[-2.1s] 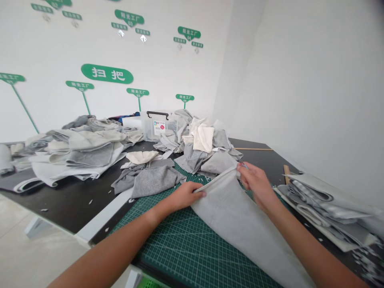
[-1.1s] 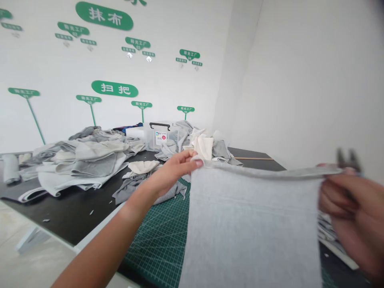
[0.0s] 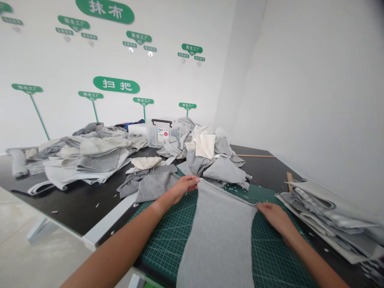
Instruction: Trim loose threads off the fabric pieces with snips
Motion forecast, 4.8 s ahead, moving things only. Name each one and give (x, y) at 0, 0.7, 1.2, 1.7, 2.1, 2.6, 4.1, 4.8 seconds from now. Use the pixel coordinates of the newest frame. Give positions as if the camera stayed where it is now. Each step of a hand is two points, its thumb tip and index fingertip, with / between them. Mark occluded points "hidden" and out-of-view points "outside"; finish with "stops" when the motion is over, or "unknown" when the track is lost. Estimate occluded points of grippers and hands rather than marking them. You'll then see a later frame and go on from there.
light gray fabric piece: (219, 242) (218, 245) (217, 253) (218, 255) (218, 253) stops
blue thread snips: hidden (228, 194) (217, 196) (217, 193) (215, 192) (217, 196) stops
left hand: (200, 179)/(200, 183) (207, 188)/(206, 190) (208, 192)/(207, 193) (208, 190)/(207, 191) (207, 189)/(207, 190) (207, 187)/(207, 189) (209, 191)/(208, 194) (209, 192)/(208, 194)
right hand: (257, 204)/(259, 213) (222, 190)/(220, 191) (211, 193)/(209, 194) (214, 192)/(211, 195) (211, 191)/(212, 199) (211, 193)/(211, 195) (213, 192)/(212, 192) (215, 194)/(213, 192)

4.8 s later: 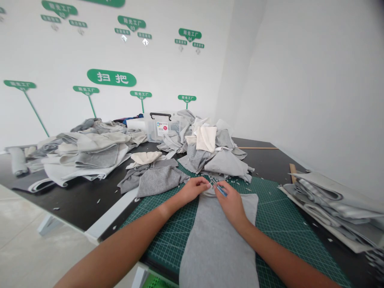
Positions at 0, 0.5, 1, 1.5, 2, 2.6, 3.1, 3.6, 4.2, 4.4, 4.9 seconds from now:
blue thread snips: (220, 189) (218, 191) (218, 191) (220, 188) (218, 190) (218, 191) (219, 188) (218, 190) (221, 188) (218, 192) (228, 183)
right hand: (217, 187)/(215, 185) (213, 189)/(214, 188) (215, 190)/(214, 188) (215, 186)/(214, 188) (213, 187)/(214, 193) (212, 188)/(214, 195) (213, 185)/(213, 190) (212, 188)/(213, 186) (216, 185)/(213, 186) (211, 189)/(212, 187) (223, 178)/(221, 184)

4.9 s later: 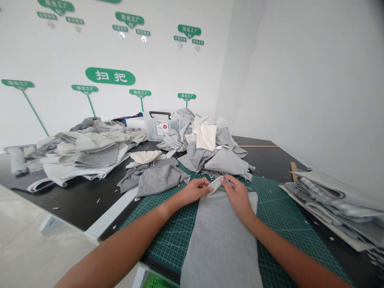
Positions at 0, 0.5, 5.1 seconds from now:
light gray fabric piece: (222, 242) (214, 204) (251, 232)
blue thread snips: (229, 182) (297, 145) hidden
left hand: (214, 189)/(211, 191) (214, 187)/(216, 189) (199, 189)/(196, 185)
right hand: (224, 177)/(222, 183) (283, 146)/(287, 157) unknown

